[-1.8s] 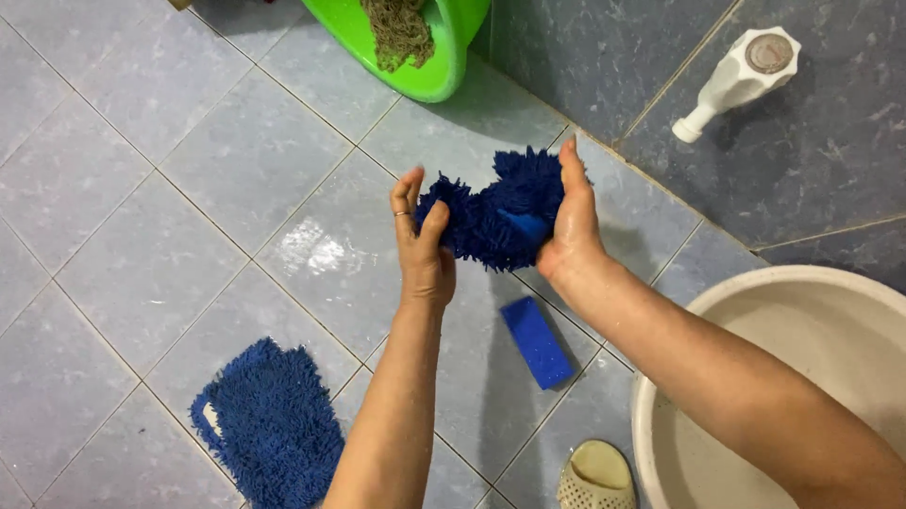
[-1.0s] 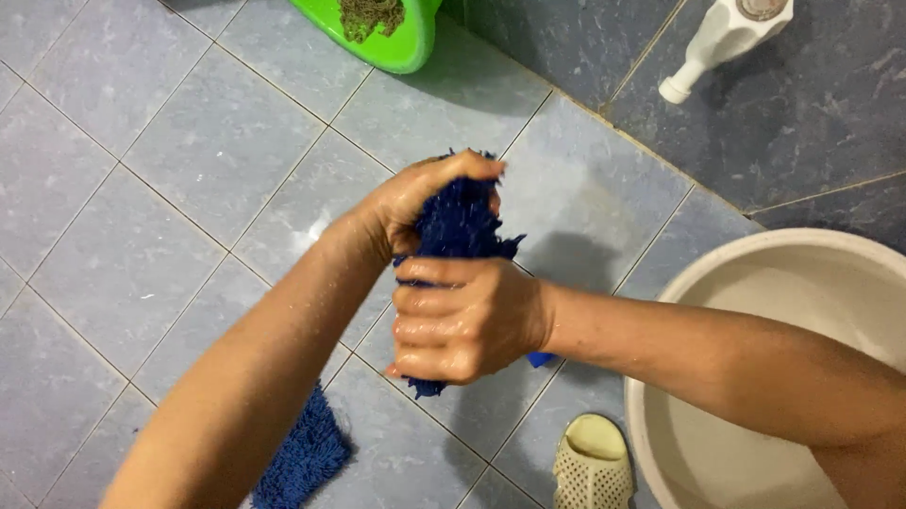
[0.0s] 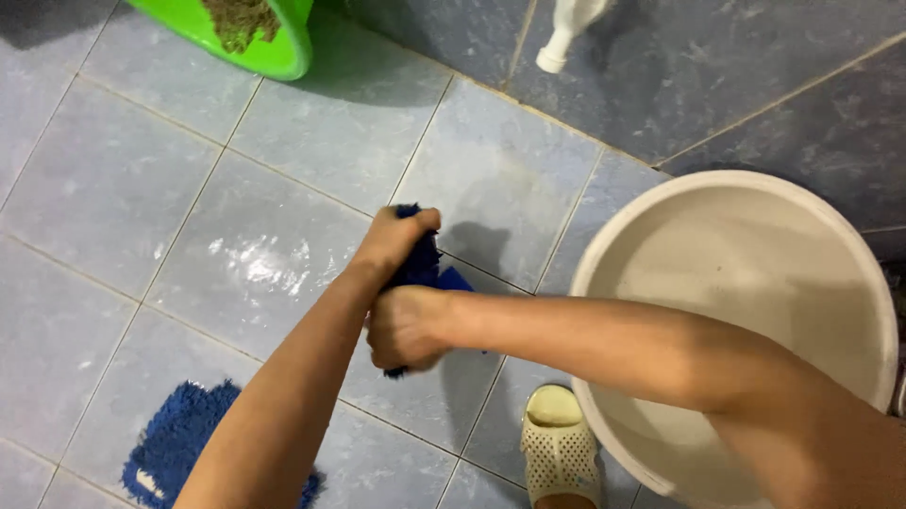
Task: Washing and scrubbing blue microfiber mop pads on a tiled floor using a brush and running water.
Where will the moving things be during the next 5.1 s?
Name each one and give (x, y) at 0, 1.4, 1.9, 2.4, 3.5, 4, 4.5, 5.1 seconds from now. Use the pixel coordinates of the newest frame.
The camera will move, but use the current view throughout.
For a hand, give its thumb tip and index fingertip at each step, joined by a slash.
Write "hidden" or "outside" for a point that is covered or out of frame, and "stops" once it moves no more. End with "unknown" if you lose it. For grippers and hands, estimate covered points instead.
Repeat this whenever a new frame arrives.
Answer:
dark navy shaggy mop pad: (418, 271) (710, 193) (715, 192) (712, 188) (691, 167) (812, 180) (703, 191) (705, 185)
left hand: (457, 224)/(438, 234) (642, 207)/(664, 187) (638, 209)/(662, 188) (634, 180)/(604, 166) (635, 173)/(669, 110) (665, 216)/(671, 185) (695, 190)/(655, 154) (675, 182)/(668, 149)
right hand: (395, 355)/(415, 352) (762, 195)/(793, 224) (813, 196)/(810, 184) (809, 193)/(792, 181) (776, 153)/(712, 143) (838, 179)/(872, 107) (723, 178)/(721, 136) (725, 182)/(722, 145)

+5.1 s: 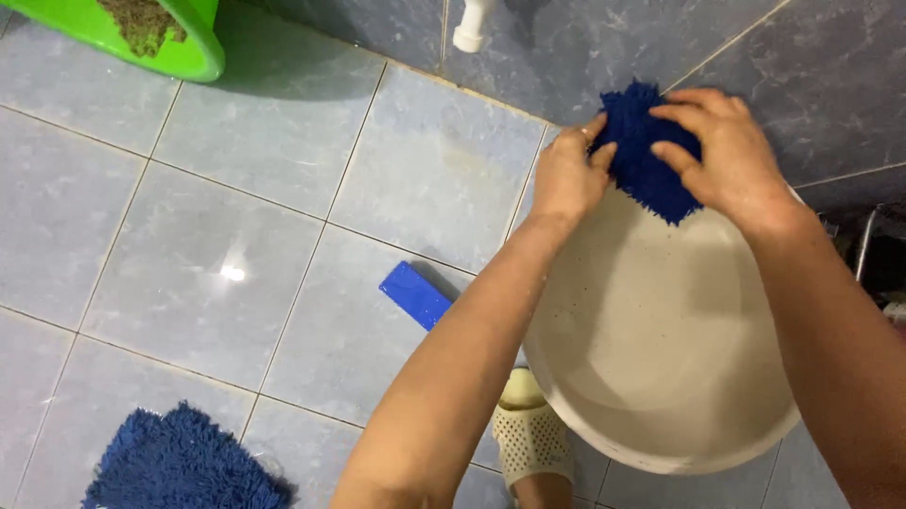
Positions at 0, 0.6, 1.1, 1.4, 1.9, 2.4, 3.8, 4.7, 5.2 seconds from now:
dark navy shaggy mop pad: (647, 153) (657, 148) (658, 145) stops
blue mop pad with white backing: (177, 464) (177, 464) (188, 499) (194, 466) (299, 325) (315, 320) (291, 218) (293, 215) (299, 209)
white plastic tap with knob: (476, 14) (476, 14) (476, 14) (476, 14) (476, 14) (476, 14) outside outside outside
left hand: (612, 153)/(603, 120) (440, 225)/(438, 185) (130, 496)/outside (197, 455)/(125, 461) (261, 309)/(271, 284) (284, 332)/(284, 317) (316, 261)/(298, 218) (446, 287)/(413, 244) (416, 253)/(400, 221)
right hand: (657, 148)/(652, 111) (662, 130)/(671, 90) (412, 223)/(402, 218) (350, 310)/(341, 301) (364, 264)/(361, 238) (367, 265)/(369, 241) (499, 29)/(471, 9) (423, 167)/(448, 153) (436, 153)/(454, 140)

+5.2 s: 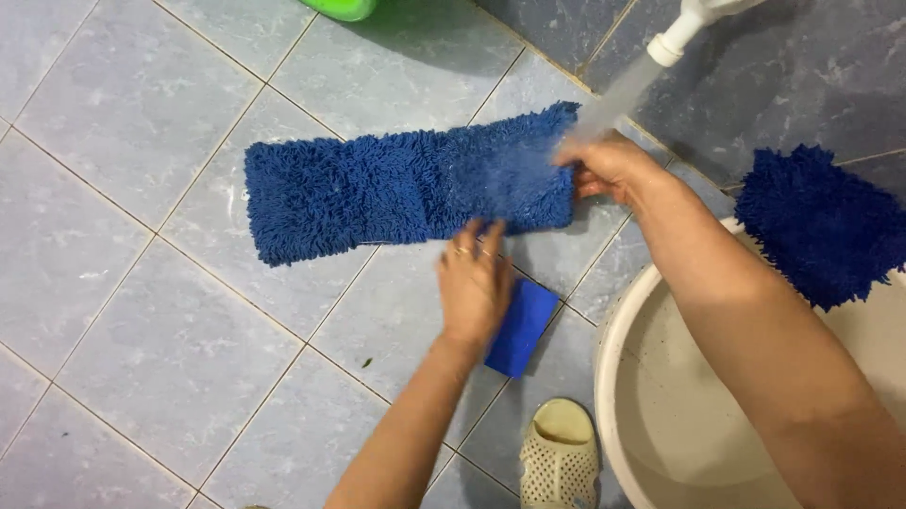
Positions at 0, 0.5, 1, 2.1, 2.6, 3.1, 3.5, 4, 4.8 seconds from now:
blue mop pad with white backing: (411, 187) (429, 181) (419, 184) (447, 189) (427, 192) (425, 193) (423, 193) (417, 186) (428, 184)
blue rectangular scrub brush: (520, 327) (533, 314) (542, 149) (441, 124) (523, 118) (578, 120) (586, 128) (517, 105) (537, 158)
left hand: (504, 262)/(498, 225) (537, 300)/(513, 238) (571, 159)/(528, 104) (467, 138)/(446, 84) (528, 132)/(526, 81) (581, 133)/(594, 95) (584, 145)/(573, 99) (529, 127)/(518, 75) (536, 180)/(529, 130)
right hand: (551, 163)/(569, 153) (560, 168)/(583, 157) (558, 183)/(576, 170) (568, 180)/(584, 181) (571, 183)/(580, 188) (588, 184)/(582, 186) (574, 183)/(584, 185) (567, 183)/(580, 185) (575, 183)/(590, 182)

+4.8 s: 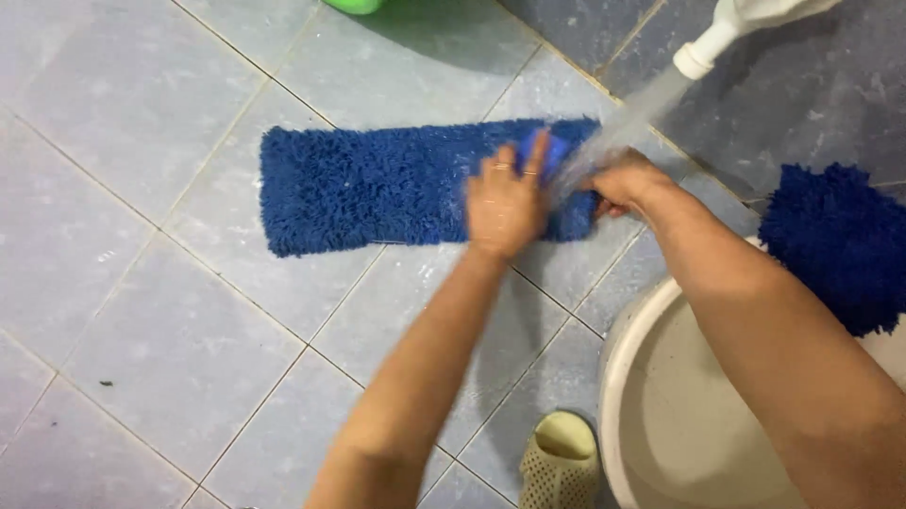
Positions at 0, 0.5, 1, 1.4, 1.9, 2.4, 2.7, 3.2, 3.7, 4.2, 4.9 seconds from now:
blue mop pad with white backing: (425, 185) (425, 192) (426, 192) (428, 192) (421, 197) (421, 202) (420, 200) (427, 196) (424, 200) (421, 187) (390, 198)
blue rectangular scrub brush: (538, 163) (570, 155) (526, 132) (371, 144) (498, 164) (544, 235) (597, 197) (557, 268) (563, 257) (449, 191) (432, 191)
left hand: (535, 187)/(529, 134) (585, 179)/(573, 123) (540, 167)/(516, 109) (405, 161)/(376, 113) (511, 176)/(486, 130) (530, 249)/(564, 210) (581, 228)/(605, 173) (545, 283)/(573, 232) (550, 278)/(581, 225) (464, 217)/(430, 167) (451, 209)/(414, 167)
right hand: (577, 189)/(593, 187) (586, 193)/(589, 189) (574, 195)/(587, 178) (580, 186)/(600, 170) (585, 153)/(579, 156) (583, 147)/(586, 160) (581, 134)/(577, 140) (588, 150)/(582, 152) (575, 134)/(573, 145) (579, 133)/(575, 134) (529, 175)/(552, 169)

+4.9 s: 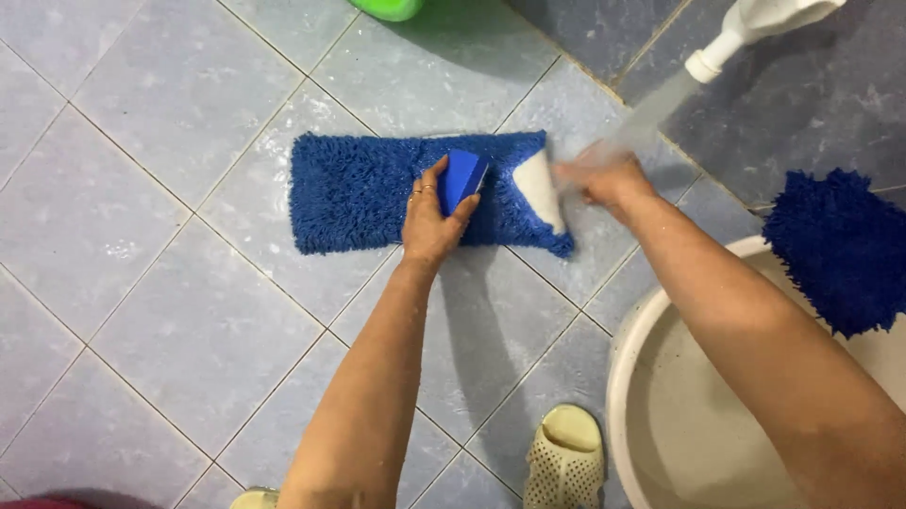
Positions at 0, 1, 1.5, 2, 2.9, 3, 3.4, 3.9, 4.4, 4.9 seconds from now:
blue mop pad with white backing: (418, 191) (513, 186) (526, 198) (511, 190) (518, 184) (520, 182) (518, 178) (527, 194) (551, 205) (550, 198)
blue rectangular scrub brush: (460, 182) (452, 143) (530, 144) (620, 188) (438, 179) (374, 172) (464, 168) (521, 178) (433, 112) (498, 135)
left hand: (477, 199)/(444, 159) (472, 168)/(447, 114) (531, 163)/(529, 109) (615, 207)/(609, 177) (454, 195)/(436, 151) (397, 185)/(362, 146) (485, 186)/(453, 140) (537, 199)/(515, 147) (462, 132)/(440, 84) (511, 157)/(503, 105)
right hand: (550, 174)/(571, 170) (625, 200)/(640, 203) (620, 201)/(634, 202) (626, 202)/(643, 199) (634, 201)/(646, 195) (633, 199)/(646, 193) (592, 170)/(611, 181) (577, 210)/(612, 201) (626, 227)/(648, 222) (613, 212)/(637, 207)

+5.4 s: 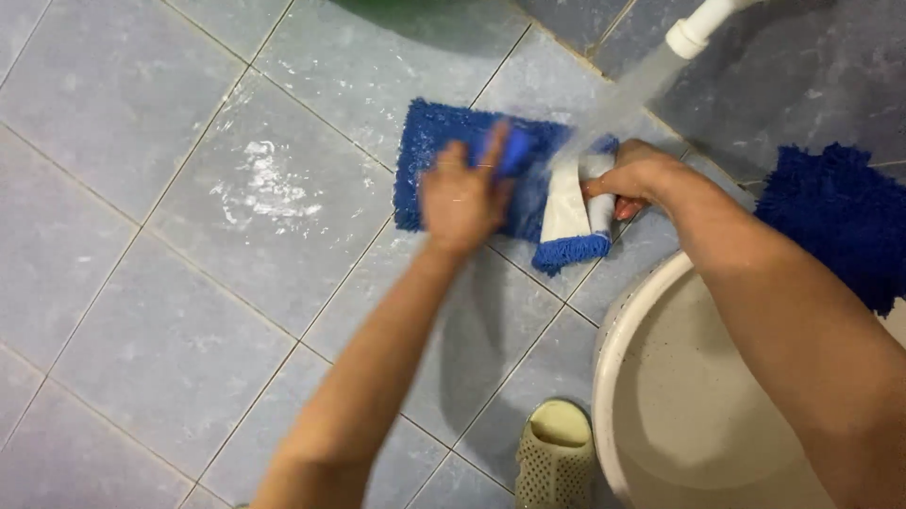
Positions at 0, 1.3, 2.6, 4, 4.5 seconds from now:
blue mop pad with white backing: (512, 184) (497, 176) (495, 163) (453, 156) (461, 148)
blue rectangular scrub brush: (503, 156) (332, 191) (400, 107) (453, 240) (492, 304)
left hand: (501, 181)/(496, 126) (369, 206)/(336, 175) (405, 125)/(384, 87) (448, 278)/(421, 218) (438, 199)/(438, 157)
right hand: (582, 194)/(607, 185) (580, 195)/(608, 188) (543, 210)/(576, 219) (519, 226)/(527, 168) (509, 302)/(462, 261)

